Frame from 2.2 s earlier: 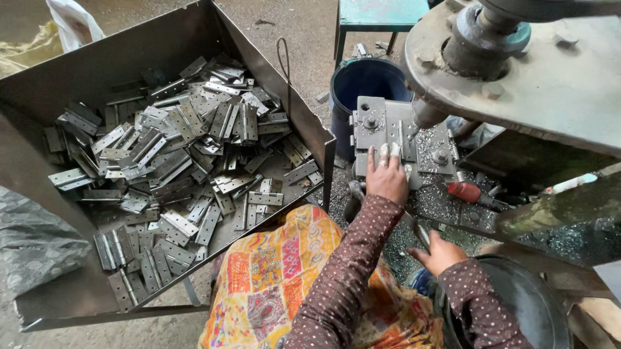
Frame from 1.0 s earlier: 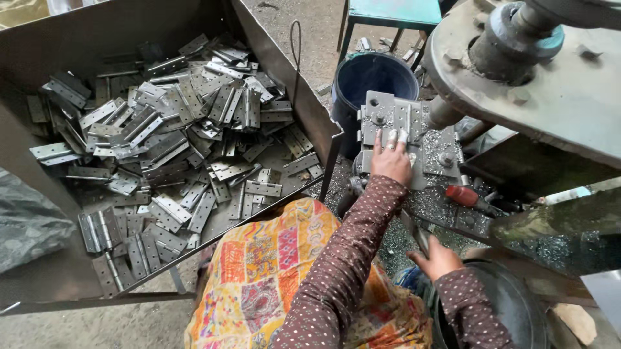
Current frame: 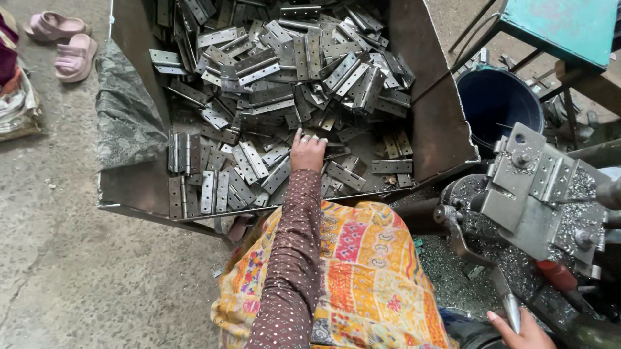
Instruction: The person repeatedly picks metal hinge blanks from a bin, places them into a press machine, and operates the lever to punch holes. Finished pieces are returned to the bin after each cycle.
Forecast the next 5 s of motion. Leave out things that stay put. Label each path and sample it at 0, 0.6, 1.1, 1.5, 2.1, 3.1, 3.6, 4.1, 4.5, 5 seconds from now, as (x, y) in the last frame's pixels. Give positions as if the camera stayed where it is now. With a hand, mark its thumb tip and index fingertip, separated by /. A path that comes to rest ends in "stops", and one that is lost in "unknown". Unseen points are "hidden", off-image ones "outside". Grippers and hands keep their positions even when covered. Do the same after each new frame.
metal press lever handle: (504, 294) (470, 278) (457, 276) (448, 278) (447, 278) (450, 275) (443, 279) (465, 280) stops
steel butt hinge: (315, 147) (467, 174) (508, 223) (514, 202) (513, 193) (525, 179) (528, 170) (531, 250) (495, 194) (511, 208)
left hand: (324, 138)/(326, 135) (429, 176)/(427, 159) (476, 241)/(474, 227) (486, 217)/(484, 204) (490, 210)/(486, 200) (494, 203)/(482, 200) (496, 195)/(483, 195) (488, 246)/(495, 238) (486, 217)/(492, 206) (483, 222)/(488, 201)
right hand: (488, 314)/(502, 315) (457, 293)/(477, 299) (441, 287)/(465, 290) (437, 291)/(454, 292) (438, 293)/(455, 293) (437, 291)/(456, 293) (429, 292)/(445, 297) (459, 285)/(480, 280) stops

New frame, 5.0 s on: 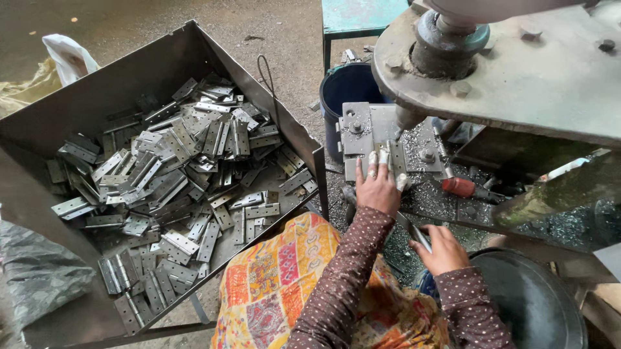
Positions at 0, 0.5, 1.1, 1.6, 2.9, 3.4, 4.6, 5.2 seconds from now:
metal press lever handle: (415, 232) (410, 244) (414, 238) (414, 241) (454, 229) (430, 232) (414, 230) (416, 229)
steel butt hinge: (390, 160) (389, 154) (388, 145) (388, 138) (382, 121) stops
steel butt hinge: (262, 210) (262, 210) (262, 210) (262, 210) (278, 205) (321, 168) (389, 158) (388, 139)
left hand: (394, 179)/(388, 162) (391, 175)/(387, 161) (392, 163)/(388, 159) (393, 170)/(388, 170) (272, 202)/(272, 190) (315, 175)/(302, 161) (391, 176)/(388, 172) (392, 159)/(386, 165)
right hand: (415, 242)/(426, 226) (403, 261)/(419, 246) (410, 259)/(430, 249) (409, 259)/(429, 252) (451, 251)/(467, 244) (426, 252)/(447, 246) (411, 253)/(431, 246) (412, 251)/(432, 246)

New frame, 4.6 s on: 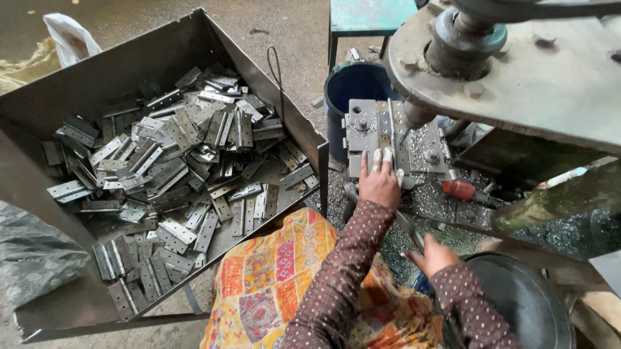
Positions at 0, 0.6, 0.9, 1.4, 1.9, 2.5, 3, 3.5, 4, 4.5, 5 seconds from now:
metal press lever handle: (410, 231) (413, 230) (406, 244) (405, 245) (413, 235) (410, 232) (414, 234) (406, 245) (411, 231) stops
steel butt hinge: (392, 157) (392, 139) (392, 135) (393, 124) (397, 174) (372, 163) (395, 166) (386, 129) (389, 144) (395, 146) (394, 136)
left hand: (392, 176)/(389, 171) (393, 159)/(387, 164) (392, 161)/(386, 162) (395, 152)/(389, 160) (395, 200)/(393, 187) (390, 173)/(390, 159) (396, 182)/(391, 167) (387, 167)/(380, 156) (382, 161)/(376, 146) (397, 163)/(391, 163) (396, 158)/(392, 155)
right hand: (407, 253)/(426, 247) (408, 251)/(428, 248) (402, 260)/(417, 255) (404, 262)/(418, 255) (407, 245)/(424, 234) (406, 249)/(423, 236) (409, 249)/(426, 232) (403, 261)/(418, 256) (408, 251)/(429, 243) (409, 256)/(426, 254) (411, 255)/(430, 246)

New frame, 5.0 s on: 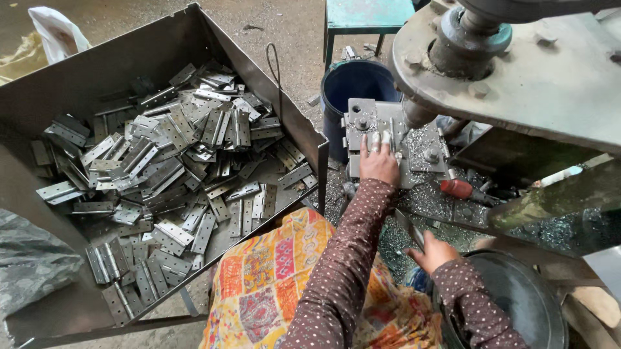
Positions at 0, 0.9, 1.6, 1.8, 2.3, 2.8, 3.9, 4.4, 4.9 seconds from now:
metal press lever handle: (410, 230) (415, 240) (440, 229) (440, 229) (415, 227) (407, 229) (406, 233) (406, 240) (403, 239)
steel butt hinge: (392, 136) (394, 124) (390, 122) (390, 122) (390, 122) (390, 122) (390, 122) hidden hidden
steel butt hinge: (264, 202) (264, 202) (270, 190) (261, 200) (343, 180) (390, 159) (390, 144) (390, 135) (389, 125)
left hand: (393, 158)/(389, 154) (399, 163)/(398, 158) (272, 173)/(271, 168) (272, 202)/(263, 190) (345, 192)/(351, 179) (387, 179)/(385, 172) (389, 172)/(384, 174) (388, 161)/(383, 163) (391, 148)/(385, 152)
right hand: (408, 254)/(426, 244) (407, 258)/(423, 249) (437, 251)/(455, 250) (435, 251)/(452, 247) (409, 247)/(429, 241) (404, 248)/(424, 242) (403, 253)/(422, 250) (401, 258)/(417, 248) (400, 260)/(416, 250)

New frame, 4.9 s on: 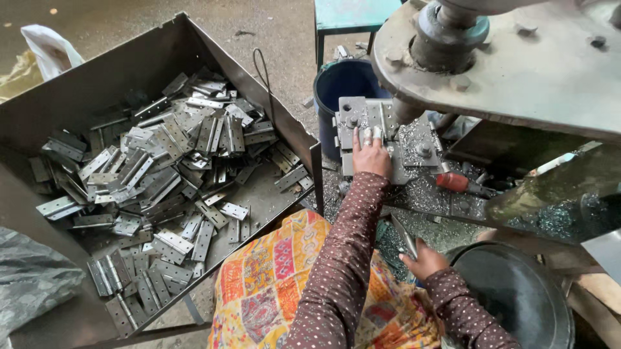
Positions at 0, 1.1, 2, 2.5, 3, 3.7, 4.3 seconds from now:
metal press lever handle: (404, 236) (408, 224) (403, 221) (401, 238) (407, 231) (403, 238) (414, 235)
steel butt hinge: (381, 122) (393, 181) (373, 162) (385, 151) (385, 141) (383, 132) (385, 122)
left hand: (386, 146)/(380, 149) (389, 202)/(386, 189) (378, 183)/(362, 170) (384, 173)/(380, 165) (389, 161)/(382, 158) (386, 161)/(380, 155) (397, 157)/(394, 153)
right hand: (402, 257)/(417, 246) (413, 228)/(429, 212) (413, 230)/(426, 217) (402, 256)/(416, 249) (403, 250)/(423, 243) (400, 255)/(415, 247) (411, 253)/(429, 242)

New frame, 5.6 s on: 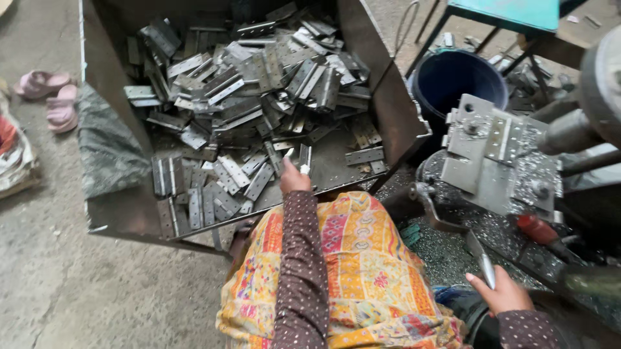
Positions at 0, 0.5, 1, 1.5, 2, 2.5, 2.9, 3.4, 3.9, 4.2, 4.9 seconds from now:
metal press lever handle: (481, 257) (452, 249) (448, 249) (447, 253) (445, 254) (440, 260) (438, 260) (463, 251) (455, 249) (453, 248) (439, 259)
steel butt hinge: (294, 163) (476, 175) (481, 172) (484, 167) (486, 158) (488, 149) (493, 135) (483, 191) (458, 165) (459, 171) (482, 170)
left hand: (302, 170)/(285, 152) (453, 178)/(447, 156) (461, 190)/(460, 174) (464, 188)/(458, 179) (466, 180)/(461, 174) (468, 176)/(460, 176) (472, 172)/(459, 174) (461, 210)/(459, 199) (478, 186)/(481, 179) (443, 188)/(438, 169) (464, 189)/(462, 174)
right hand: (469, 276)/(486, 281) (440, 265)/(462, 267) (436, 266)/(458, 265) (436, 271)/(458, 271) (431, 270)/(452, 271) (429, 276)/(449, 270) (431, 272)/(448, 271) (459, 260)/(484, 247) (442, 271)/(466, 266) (442, 273)/(466, 267) (430, 278)/(446, 274)

